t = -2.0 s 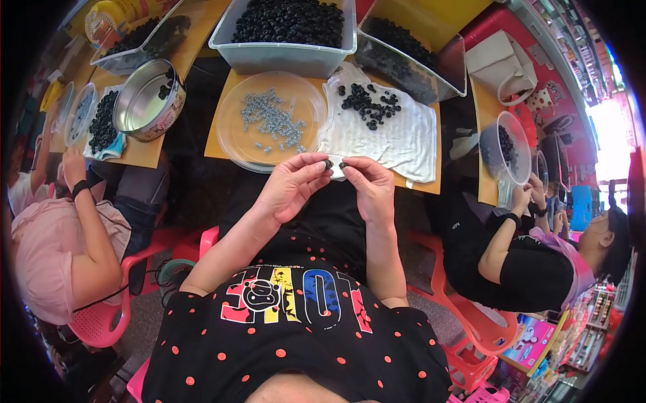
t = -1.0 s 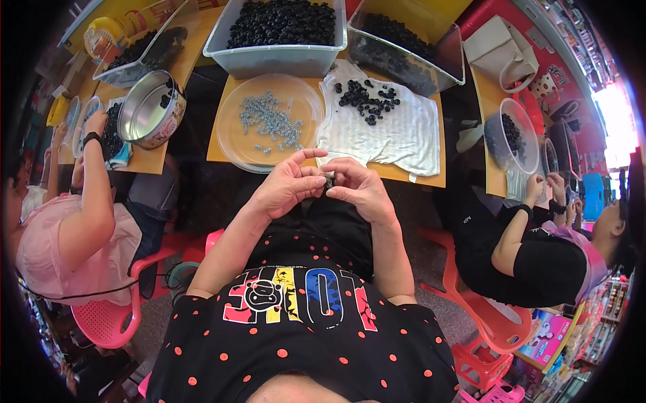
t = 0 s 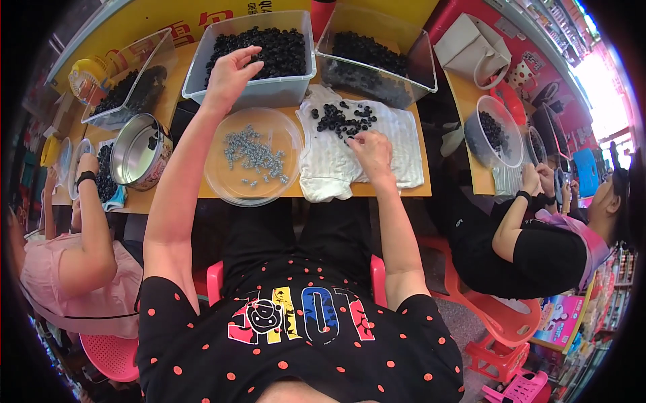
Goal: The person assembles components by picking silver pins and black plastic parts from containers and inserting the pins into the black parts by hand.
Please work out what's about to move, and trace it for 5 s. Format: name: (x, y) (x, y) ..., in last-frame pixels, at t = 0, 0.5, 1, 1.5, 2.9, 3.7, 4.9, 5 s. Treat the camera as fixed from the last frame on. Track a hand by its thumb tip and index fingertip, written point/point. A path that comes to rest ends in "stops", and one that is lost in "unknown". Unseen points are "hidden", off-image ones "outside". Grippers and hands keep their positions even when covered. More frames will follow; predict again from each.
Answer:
small black plastic part: hidden (346, 138) (303, 191) (304, 235) (298, 238) (294, 235) (291, 217) (293, 219)
left hand: (260, 62)/(261, 51) (293, 158)/(297, 151) (296, 186)/(298, 179) (298, 232)/(306, 228) (291, 233)/(300, 230) (289, 232)/(298, 230) (285, 211)/(294, 207) (287, 214)/(295, 210)
right hand: (353, 142)/(357, 140) (348, 142)/(354, 138) (311, 191)/(307, 178) (288, 172)/(286, 169) (284, 161)/(282, 159) (282, 170)/(279, 168) (296, 213)/(293, 198) (299, 212)/(294, 196)

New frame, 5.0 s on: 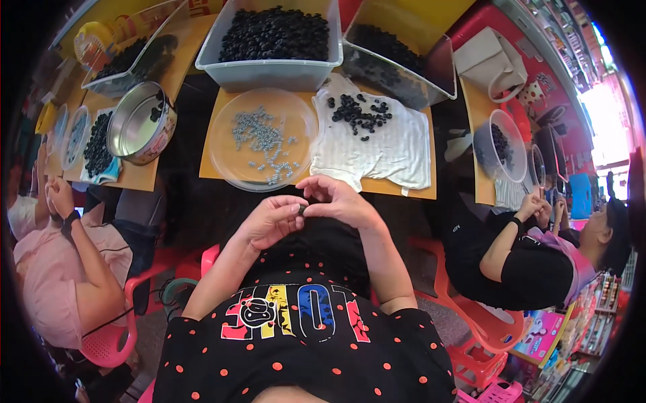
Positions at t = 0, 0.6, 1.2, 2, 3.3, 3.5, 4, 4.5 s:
small black plastic part: (302, 210) (307, 206) (321, 181) (322, 186) hidden hidden hidden hidden
small black plastic part: hidden hidden (339, 182) (324, 190) hidden hidden hidden hidden
small black plastic part: hidden hidden hidden hidden hidden (367, 127) (349, 153) (309, 175)
left hand: (296, 203)/(305, 201) (299, 202)/(307, 200) (310, 180)/(317, 174) (314, 186)/(319, 177) (267, 49)/(257, 34) (283, 121)/(281, 102) (309, 172)/(311, 164) (304, 181)/(305, 171)
right hand: (309, 203)/(305, 186) (367, 142)/(367, 135) (343, 180)/(340, 171) (325, 197)/(330, 188) (372, 140)/(374, 133) (367, 131)/(368, 122) (349, 157)/(350, 146) (314, 182)/(316, 174)

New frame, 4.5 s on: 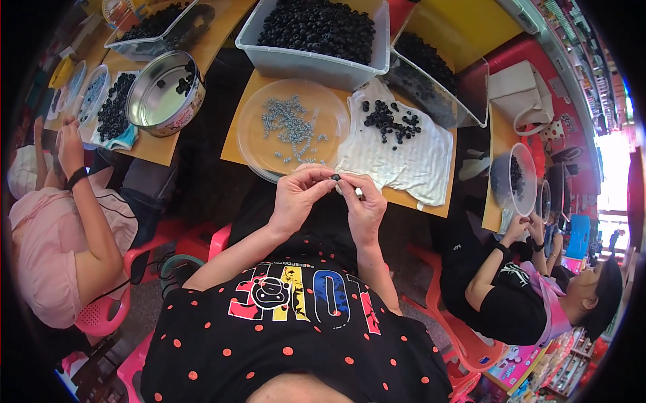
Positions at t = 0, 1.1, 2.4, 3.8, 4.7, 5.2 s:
small black plastic part: (336, 177) (296, 171) (321, 168) (343, 175) (339, 181) (335, 194)
small black plastic part: hidden hidden hidden (351, 181) (341, 187) (337, 196)
small silver pin: hidden (321, 138) (324, 170) hidden hidden hidden
left hand: (331, 183)/(333, 173) (288, 171)/(295, 164) (312, 169)/(319, 161) (334, 173)/(340, 169) (332, 178)/(339, 172) (332, 186)/(339, 178)
right hand: (340, 184)/(343, 178) (330, 146)/(326, 144) (330, 176)/(333, 169) (352, 187)/(357, 178) (345, 191)/(351, 186) (340, 200)/(344, 188)

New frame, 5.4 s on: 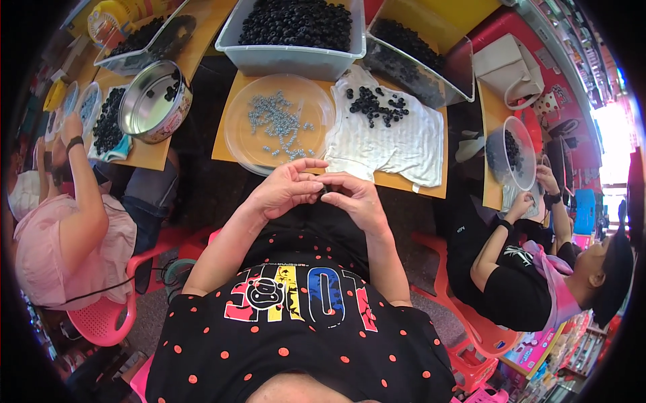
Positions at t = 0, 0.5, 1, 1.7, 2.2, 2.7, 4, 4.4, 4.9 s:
small black plastic part: hidden hidden hidden (303, 182) (286, 188) (290, 165) (309, 171) (321, 168) (329, 188)
small black plastic part: hidden hidden hidden hidden hidden hidden hidden (359, 154) (332, 193)
left hand: (320, 182)/(326, 165) (324, 174)/(330, 160) (313, 48)/(304, 28) (293, 180)/(298, 171) (277, 192)/(284, 182) (283, 169)/(288, 159) (301, 173)/(306, 164) (313, 170)/(319, 161) (320, 188)/(325, 179)
right hand: (325, 197)/(321, 180) (341, 177)/(339, 157) (366, 119)/(374, 117) (324, 159)/(325, 152) (304, 142)/(305, 140) (299, 156)/(297, 148) (370, 130)/(377, 125) (360, 158)/(360, 148) (336, 199)/(339, 192)

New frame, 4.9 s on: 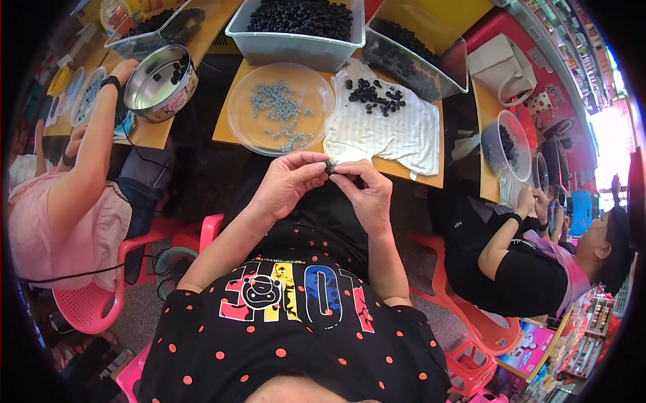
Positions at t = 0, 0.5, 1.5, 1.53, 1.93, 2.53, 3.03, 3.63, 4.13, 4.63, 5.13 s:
small black plastic part: (328, 165) (316, 176) (307, 181) (309, 180) (310, 167) (312, 172) (313, 184) hidden hidden hidden hidden
small black plastic part: (331, 170) (317, 179) (310, 182) (311, 181) (312, 171) (314, 175) (315, 185) hidden hidden hidden hidden
left hand: (319, 164)/(325, 157) (309, 170)/(315, 165) (300, 177)/(307, 163) (301, 175)/(308, 162) (299, 165)/(304, 160) (302, 169)/(306, 166) (305, 179)/(303, 169) (295, 184)/(292, 172) (308, 56)/(311, 52) (363, 100)/(369, 99) (361, 108)/(368, 105)
right hand: (335, 177)/(339, 169) (324, 183)/(329, 178) (308, 191)/(307, 174) (310, 190)/(310, 173) (319, 178)/(323, 169) (319, 181)/(323, 172) (313, 193)/(311, 174) (301, 196)/(300, 181) (363, 151)/(360, 142) (392, 145)/(390, 138) (393, 144)/(391, 138)

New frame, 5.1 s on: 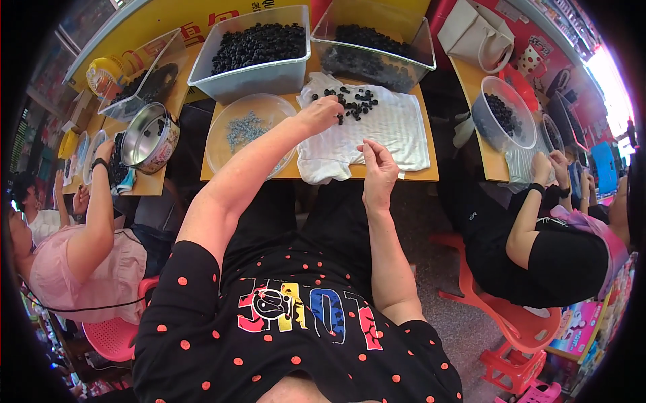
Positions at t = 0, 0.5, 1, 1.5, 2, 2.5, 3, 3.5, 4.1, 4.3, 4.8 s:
small black plastic part: (340, 117) (319, 143) (280, 221) (276, 212) (282, 204) (287, 207) (285, 205) (284, 208) hidden hidden hidden
left hand: (336, 118)/(342, 114) (318, 147)/(323, 138) (270, 190)/(292, 201) (261, 189)/(287, 192) (274, 202)/(281, 202) (277, 205)/(287, 201) (277, 205)/(283, 200) (278, 206)/(282, 202) (281, 223)/(286, 219) (282, 230)/(288, 226) (282, 228)/(289, 225)
right hand: (368, 147)/(365, 141) (358, 149)/(354, 144) (313, 183)/(309, 175) (286, 216)/(278, 206) (288, 207)/(281, 198) (305, 167)/(302, 159) (283, 159)/(282, 157) (286, 141)/(286, 139) (304, 132)/(306, 124) (305, 137)/(305, 132) (306, 144)/(306, 137)

